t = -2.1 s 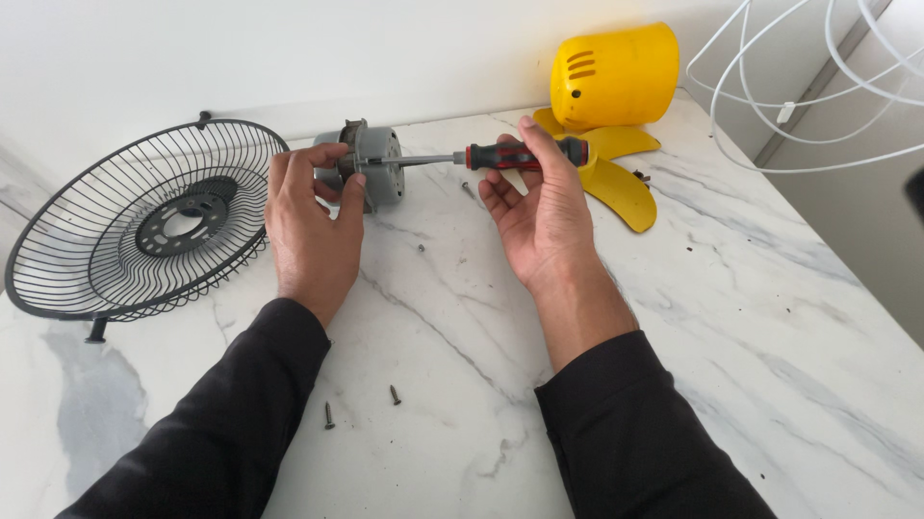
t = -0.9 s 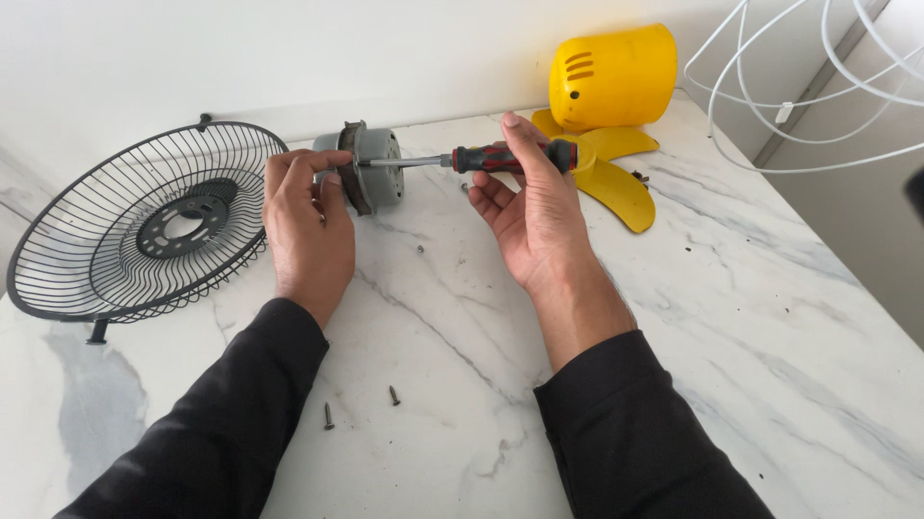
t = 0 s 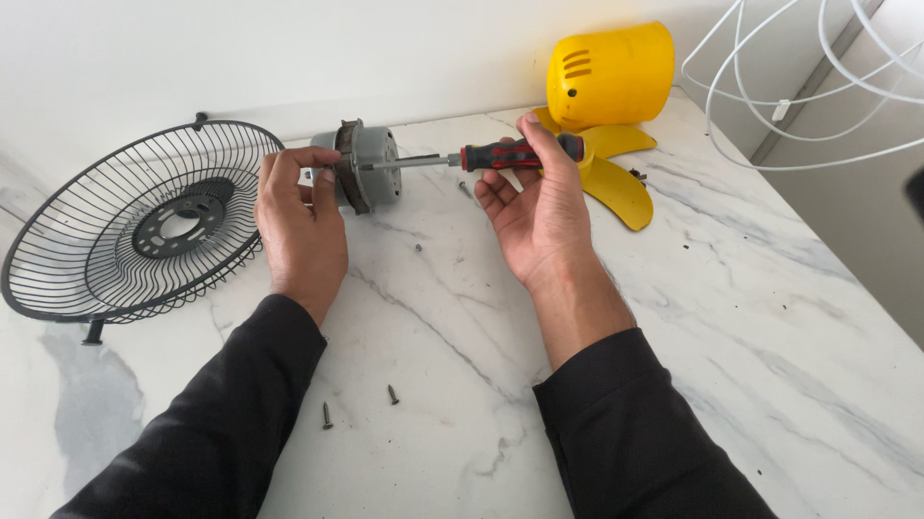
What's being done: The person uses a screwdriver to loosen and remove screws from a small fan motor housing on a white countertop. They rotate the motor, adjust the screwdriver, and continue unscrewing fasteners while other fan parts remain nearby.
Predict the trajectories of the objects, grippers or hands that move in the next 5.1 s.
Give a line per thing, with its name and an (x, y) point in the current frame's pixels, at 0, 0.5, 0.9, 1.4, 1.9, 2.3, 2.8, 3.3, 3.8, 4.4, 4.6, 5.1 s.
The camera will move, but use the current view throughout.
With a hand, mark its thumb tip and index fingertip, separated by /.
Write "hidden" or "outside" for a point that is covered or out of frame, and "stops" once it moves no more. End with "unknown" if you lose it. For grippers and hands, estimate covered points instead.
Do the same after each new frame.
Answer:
red and black screwdriver: (478, 157) (481, 155) (475, 154) (471, 152) (468, 145) (469, 151) (457, 161) (482, 147) (471, 151) stops
right hand: (531, 117)/(519, 135) (527, 118)/(522, 138) (512, 127)/(520, 124) (505, 125)/(510, 119) (496, 129)/(518, 119) (507, 121)/(506, 120) (493, 120)/(489, 134) (532, 113)/(520, 131) (518, 115)/(505, 135) (520, 113)/(506, 128) (521, 112)/(505, 120) (511, 111)/(505, 120)

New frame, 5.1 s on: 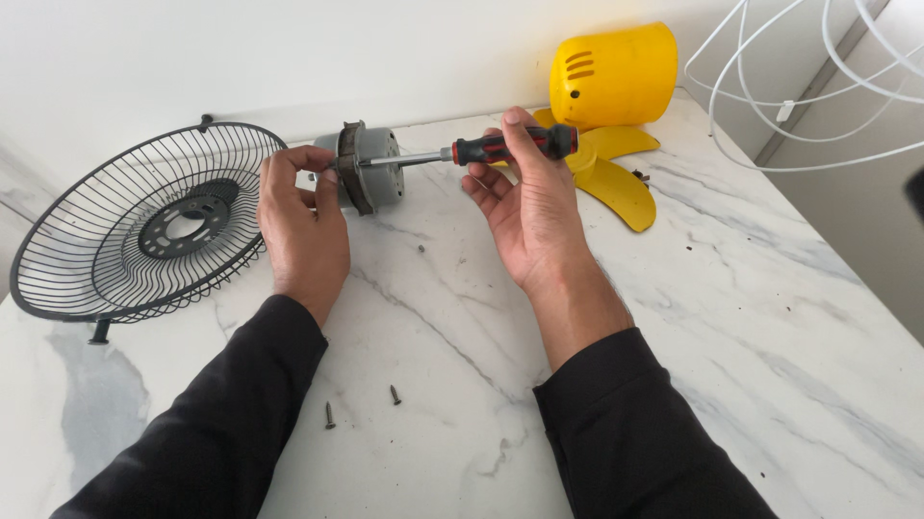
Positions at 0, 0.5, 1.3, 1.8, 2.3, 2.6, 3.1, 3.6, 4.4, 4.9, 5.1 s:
right hand: (511, 111)/(505, 121) (513, 119)/(517, 127) (498, 121)/(503, 129) (506, 126)/(503, 124) (504, 130)/(509, 123) (510, 129)/(510, 122) (516, 123)/(510, 120) (514, 118)/(503, 119) (526, 119)/(512, 125) (525, 121)/(513, 128) (539, 117)/(512, 130)

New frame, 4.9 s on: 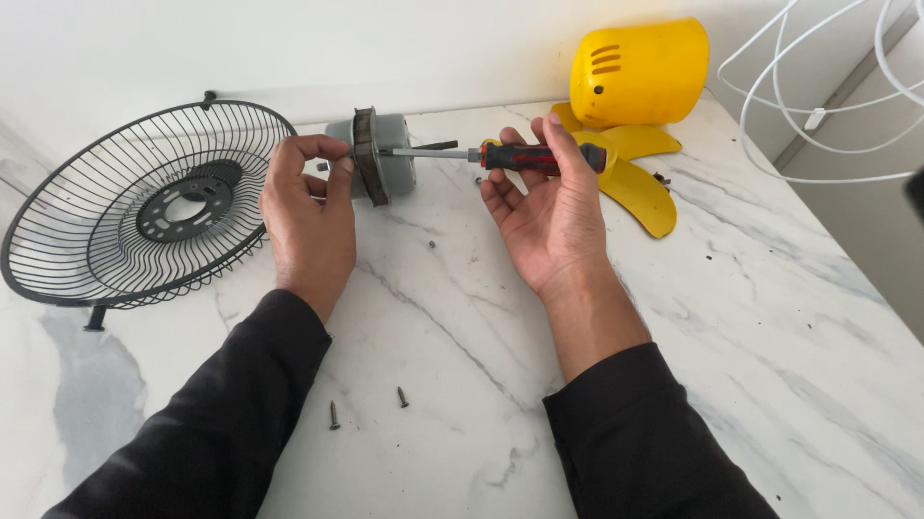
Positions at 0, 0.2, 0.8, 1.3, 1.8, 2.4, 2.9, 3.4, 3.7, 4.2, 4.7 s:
left hand: (347, 166)/(341, 156) (348, 166)/(342, 157) (348, 168)/(343, 159) (349, 165)/(344, 158) (362, 166)/(348, 159) (359, 168)/(349, 156) (357, 168)/(344, 155) (360, 169)/(345, 159) (359, 169)/(343, 155) (358, 170)/(337, 153) (380, 173)/(356, 151)
right hand: (553, 120)/(538, 126) (569, 116)/(537, 128) (539, 130)/(553, 122) (532, 127)/(534, 130) (537, 124)/(534, 128) (543, 117)/(528, 140) (532, 135)/(539, 127) (554, 112)/(526, 126) (536, 119)/(529, 143) (552, 119)/(536, 133) (555, 125)/(534, 139)

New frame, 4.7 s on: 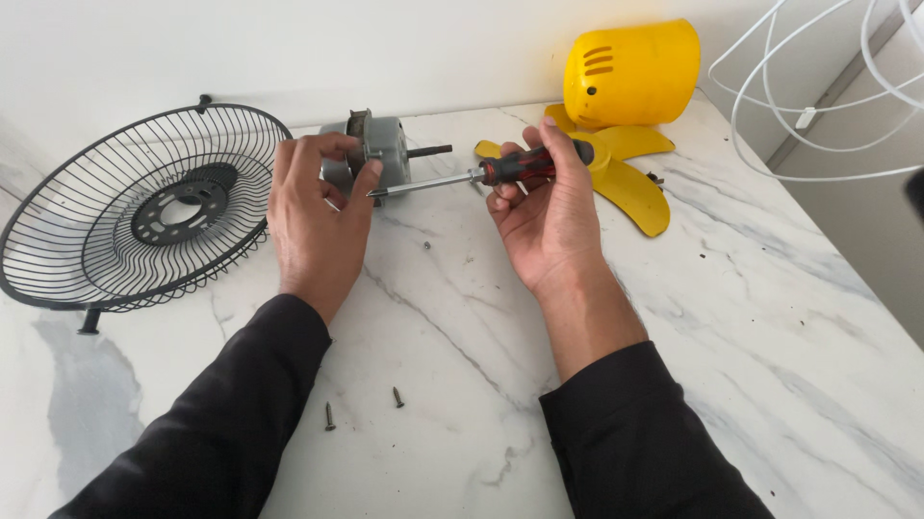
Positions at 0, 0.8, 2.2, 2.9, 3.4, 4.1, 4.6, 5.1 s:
red and black screwdriver: (491, 172) (492, 170) (498, 122) (490, 122) (488, 122) (487, 124) stops
left hand: (377, 173)/(353, 150) (371, 168)/(373, 152) (369, 166)/(364, 158) stops
right hand: (551, 124)/(530, 139) (552, 119)/(532, 136) (561, 123)/(549, 128) (548, 122)/(532, 126) stops

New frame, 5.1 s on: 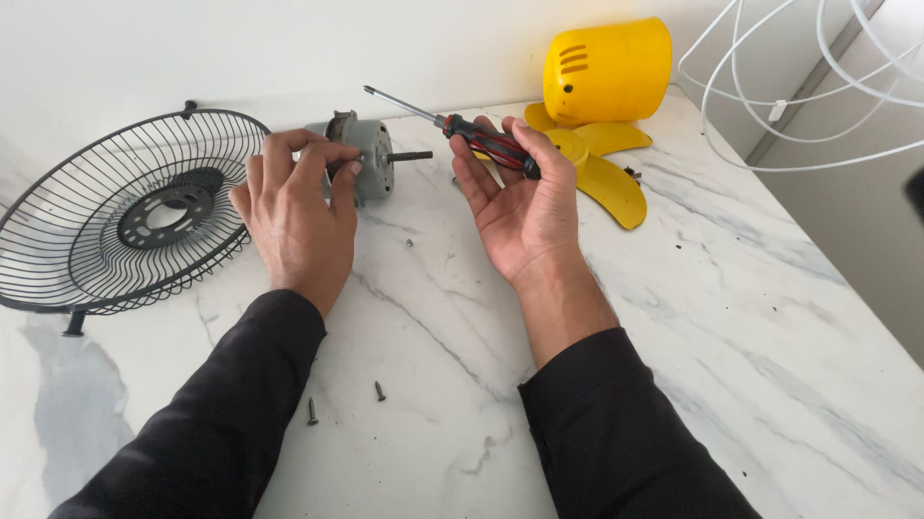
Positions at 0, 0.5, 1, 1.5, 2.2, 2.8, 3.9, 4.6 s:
red and black screwdriver: (456, 127) (452, 126) (450, 130) (446, 135) (445, 136) (447, 138) (449, 144) (465, 161)
long silver bolt: hidden hidden hidden (359, 156) (363, 160) hidden hidden (393, 160)
left hand: (352, 171)/(350, 161) (354, 169)/(350, 161) (353, 169)/(352, 159) (357, 166)/(354, 155) (354, 165)/(357, 165) (360, 166)/(359, 166) (387, 155)/(385, 156) (394, 167)/(388, 161)
right hand: (522, 122)/(508, 126) (518, 121)/(504, 126) (514, 125)/(503, 125) (509, 127)/(498, 128) (510, 127)/(497, 129) (498, 134)/(496, 127) (489, 141)/(492, 125) (470, 145)/(478, 133)

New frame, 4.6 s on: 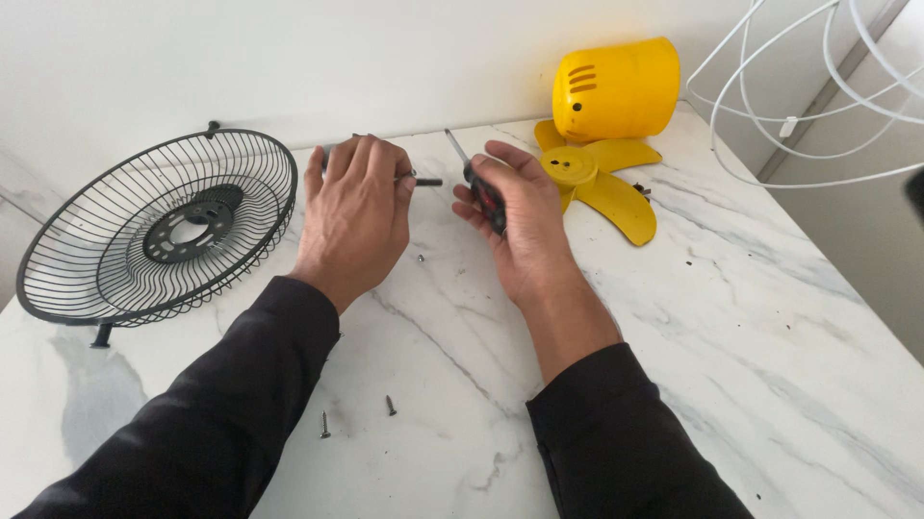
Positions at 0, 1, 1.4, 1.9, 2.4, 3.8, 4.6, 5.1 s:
red and black screwdriver: (474, 176) (475, 187) (471, 185) (481, 181) (477, 143) (488, 155) (496, 163) (502, 165)
gray metal fan motor: (361, 169) (361, 169) (361, 169) (361, 169) (376, 187) (368, 191) (366, 185) (364, 183)
long silver bolt: (404, 176) (430, 256) stops
left hand: (405, 182)/(400, 177) (431, 258)/(428, 240) (434, 255)/(448, 247) (412, 212)/(330, 142) (384, 206)/(336, 150) (321, 161)/(321, 150) (357, 194)/(321, 160) (387, 206)/(322, 157)
right hand: (479, 161)/(486, 149) (459, 190)/(467, 171) (458, 193)/(464, 175) (464, 192)/(486, 146) (505, 158)/(516, 107) (528, 143)/(517, 137) (551, 132)/(534, 143) (513, 154)/(540, 135)

